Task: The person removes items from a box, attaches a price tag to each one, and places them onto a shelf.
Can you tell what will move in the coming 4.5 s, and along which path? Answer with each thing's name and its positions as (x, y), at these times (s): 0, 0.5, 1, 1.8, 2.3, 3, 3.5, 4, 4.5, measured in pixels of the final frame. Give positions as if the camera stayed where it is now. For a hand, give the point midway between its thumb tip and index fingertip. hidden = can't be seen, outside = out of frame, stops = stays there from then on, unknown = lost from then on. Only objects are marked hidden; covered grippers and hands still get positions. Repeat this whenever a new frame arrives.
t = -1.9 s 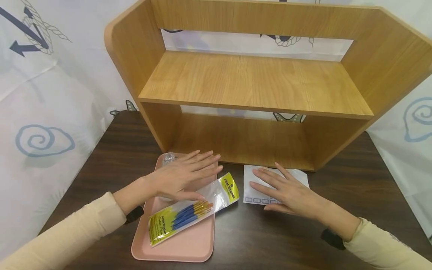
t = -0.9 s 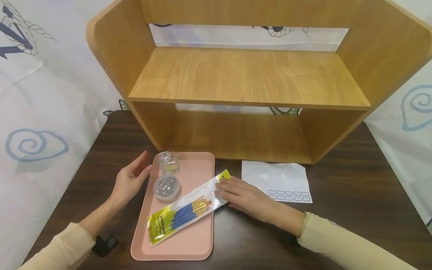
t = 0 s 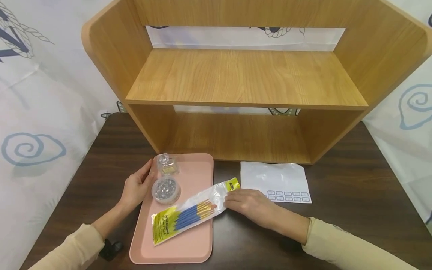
yellow and clear packet of artist brushes: (196, 212) (219, 209) (237, 208) (257, 214) (265, 220) stops
right hand: (224, 206) (248, 211) (269, 215) (289, 224) (295, 229) (289, 231) (296, 190) (297, 174) (298, 172)

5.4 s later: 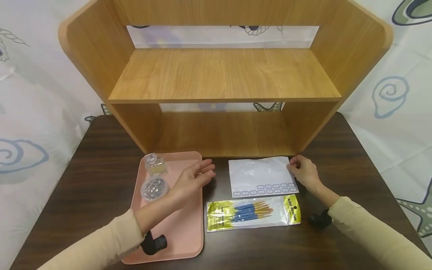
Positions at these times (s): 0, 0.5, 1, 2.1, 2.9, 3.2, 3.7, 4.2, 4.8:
white sheet of price labels: hidden (261, 176) (262, 176) (257, 163) (253, 156) (251, 158) (251, 161) stops
small blue-bordered price sticker: hidden (259, 187) (259, 186) (252, 175) (246, 167) (244, 170) stops

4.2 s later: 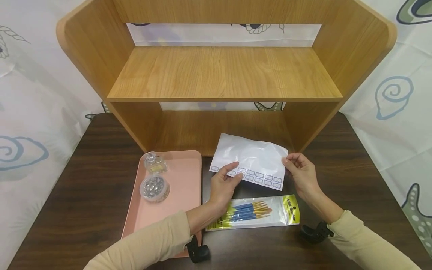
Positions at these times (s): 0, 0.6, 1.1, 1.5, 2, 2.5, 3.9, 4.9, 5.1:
white sheet of price labels: (250, 161) (249, 163) (249, 164) (248, 165) (251, 165) (259, 169) (258, 176) stops
small blue-bordered price sticker: (242, 170) (241, 170) (241, 172) (240, 174) (245, 180) (237, 186) (238, 181) (248, 191) (248, 191)
left hand: (235, 169) (235, 169) (235, 172) (235, 173) (238, 178) (229, 187) (231, 180) (241, 191) (241, 196)
right hand: (278, 158) (277, 160) (277, 161) (276, 161) (277, 161) (284, 161) (284, 165) (247, 191) (246, 196)

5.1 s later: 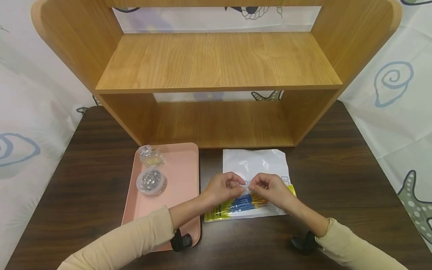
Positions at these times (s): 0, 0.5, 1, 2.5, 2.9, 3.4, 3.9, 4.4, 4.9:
small blue-bordered price sticker: (246, 183) (244, 197) stops
left hand: (239, 188) (235, 200) (234, 202) (234, 203) (233, 203) (234, 203) (233, 202) (233, 202) (234, 195)
right hand: (244, 188) (241, 199) stops

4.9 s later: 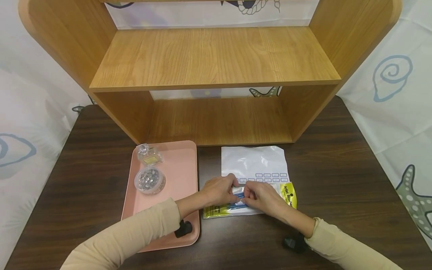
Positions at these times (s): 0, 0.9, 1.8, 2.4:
small blue-bordered price sticker: (240, 196) (242, 201) (243, 204) (242, 204)
right hand: (238, 199) (248, 190) (327, 105) (313, 101)

